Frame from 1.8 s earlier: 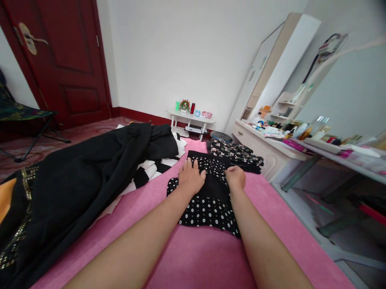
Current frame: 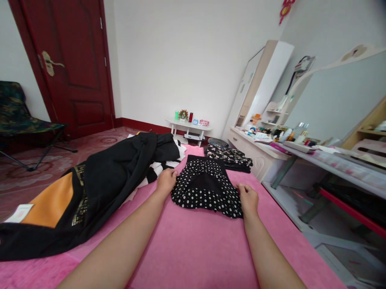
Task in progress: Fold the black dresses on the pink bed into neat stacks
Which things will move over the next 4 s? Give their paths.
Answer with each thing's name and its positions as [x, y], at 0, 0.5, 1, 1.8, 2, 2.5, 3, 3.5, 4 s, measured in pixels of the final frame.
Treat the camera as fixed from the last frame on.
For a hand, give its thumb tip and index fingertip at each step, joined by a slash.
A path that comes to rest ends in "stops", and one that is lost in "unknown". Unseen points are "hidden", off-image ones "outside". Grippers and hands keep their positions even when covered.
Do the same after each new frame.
black polka-dot dress: [206, 186] [206, 186] [206, 186] [205, 181] [205, 181] [204, 185] [206, 185] [210, 174] [219, 183]
left hand: [176, 173]/[177, 175] [177, 173]/[176, 175] [190, 184]/[191, 182] [175, 188]/[181, 190] [175, 186]/[178, 186] [185, 176]/[182, 175] [194, 183]/[183, 181] [227, 211]/[228, 189] [188, 169]/[188, 167]
right hand: [240, 184]/[236, 185] [239, 184]/[236, 185] [238, 183]/[235, 184] [201, 202]/[202, 196] [203, 205]/[202, 202] [222, 181]/[226, 176] [221, 187]/[225, 183] [211, 176]/[214, 175] [222, 182]/[219, 170]

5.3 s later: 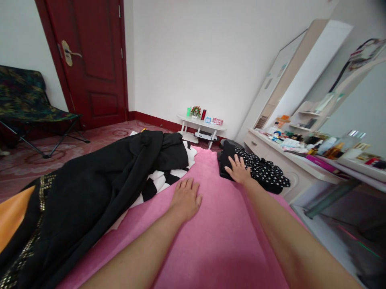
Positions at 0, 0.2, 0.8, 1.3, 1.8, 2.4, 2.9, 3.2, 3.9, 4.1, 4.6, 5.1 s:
black dress with gold trim and orange lining: [96, 185] [96, 185] [96, 185] [96, 185] [96, 185] [96, 185] [96, 185] [103, 190] [131, 203] [167, 187] [166, 193] [164, 208]
left hand: [202, 194]/[199, 183] [202, 195]/[199, 184] [203, 214]/[197, 196] [201, 214]/[196, 196] unknown
right hand: [225, 167]/[229, 159] [223, 178]/[230, 169] [229, 214]/[234, 203] [231, 216]/[234, 204] [233, 218]/[233, 207] [234, 217]/[232, 206] [236, 216]/[233, 208] [236, 216]/[233, 208] [249, 206]/[244, 203] [276, 205]/[264, 203] [229, 221]/[224, 199] [215, 214]/[216, 196]

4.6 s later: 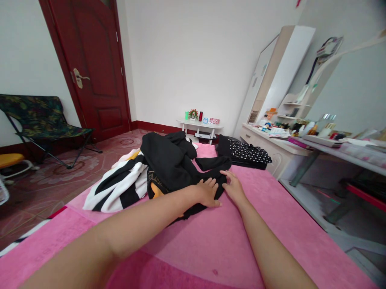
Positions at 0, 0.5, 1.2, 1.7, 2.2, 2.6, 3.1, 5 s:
black dress with gold trim and orange lining: [180, 170] [179, 178] [184, 175] [249, 197] [254, 196] [251, 195] [221, 185] [207, 190]
left hand: [223, 205]/[219, 185] [166, 157]/[166, 146] [166, 151]/[163, 148] [210, 172]/[212, 160] [228, 201]/[226, 167] [223, 180]/[225, 180] [162, 123]/[162, 121] [193, 232]/[205, 195]
right hand: [224, 184]/[220, 171] [214, 180]/[214, 169] [204, 175]/[204, 176] [280, 185]/[285, 193] unknown

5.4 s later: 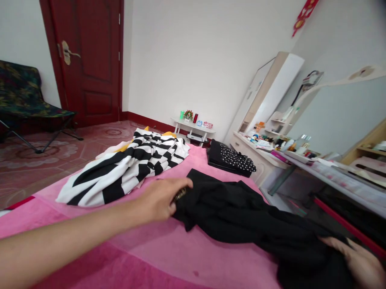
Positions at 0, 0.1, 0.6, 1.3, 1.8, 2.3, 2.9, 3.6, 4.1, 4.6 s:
black dress with gold trim and orange lining: [247, 215] [237, 210] [227, 220] [230, 199] [231, 188] [248, 195] [210, 206] [200, 221] [200, 234] [200, 228]
left hand: [171, 200]/[190, 187] [165, 171]/[176, 161] [172, 198]/[197, 201] [176, 126]/[177, 123] [195, 204]/[203, 205] [208, 211]/[224, 192] [171, 152]/[173, 150] [155, 204]/[160, 207] [139, 217]/[131, 218] unknown
right hand: [323, 241]/[323, 232] [323, 236]/[321, 229] [225, 204]/[222, 179] unknown

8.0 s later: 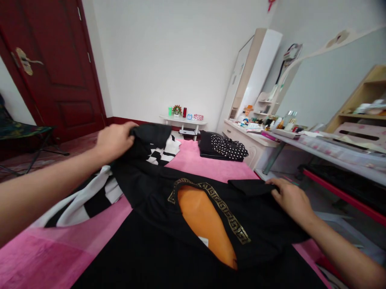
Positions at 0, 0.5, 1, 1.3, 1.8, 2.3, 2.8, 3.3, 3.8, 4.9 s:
black dress with gold trim and orange lining: [193, 237] [189, 254] [191, 247] [193, 248] [197, 239] [196, 205] [195, 202] [192, 199] [195, 195] [193, 199]
left hand: [134, 141]/[142, 133] [123, 163]/[133, 149] [156, 230]/[169, 205] [148, 229]/[157, 221] [150, 195]/[150, 192] [191, 165]/[190, 159] [190, 166]/[185, 159] [176, 157]/[173, 146] [178, 141]/[178, 140] [175, 162]/[178, 157]
right hand: [273, 192]/[265, 186] [266, 219]/[246, 204] [282, 204]/[265, 198] [293, 257]/[262, 234] [274, 202]/[272, 204] [220, 173]/[220, 168] [218, 162]/[216, 161] [222, 160]/[231, 152] [233, 156]/[235, 158] [216, 167]/[217, 161]

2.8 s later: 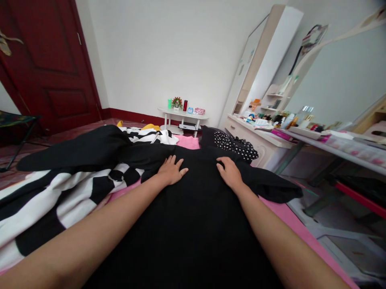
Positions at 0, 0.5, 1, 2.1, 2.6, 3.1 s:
black dress with gold trim and orange lining: [193, 213] [190, 210] [193, 205] [191, 211] [189, 216] [189, 216]
left hand: [188, 168]/[182, 159] [171, 157]/[168, 143] [174, 137]/[174, 135] [169, 164]/[174, 157] [185, 172]/[179, 160] [183, 184]/[183, 169]
right hand: [222, 164]/[221, 162] [227, 161]/[239, 151] [242, 157]/[243, 159] [221, 170]/[221, 163] [207, 163]/[207, 158] [209, 172]/[212, 165]

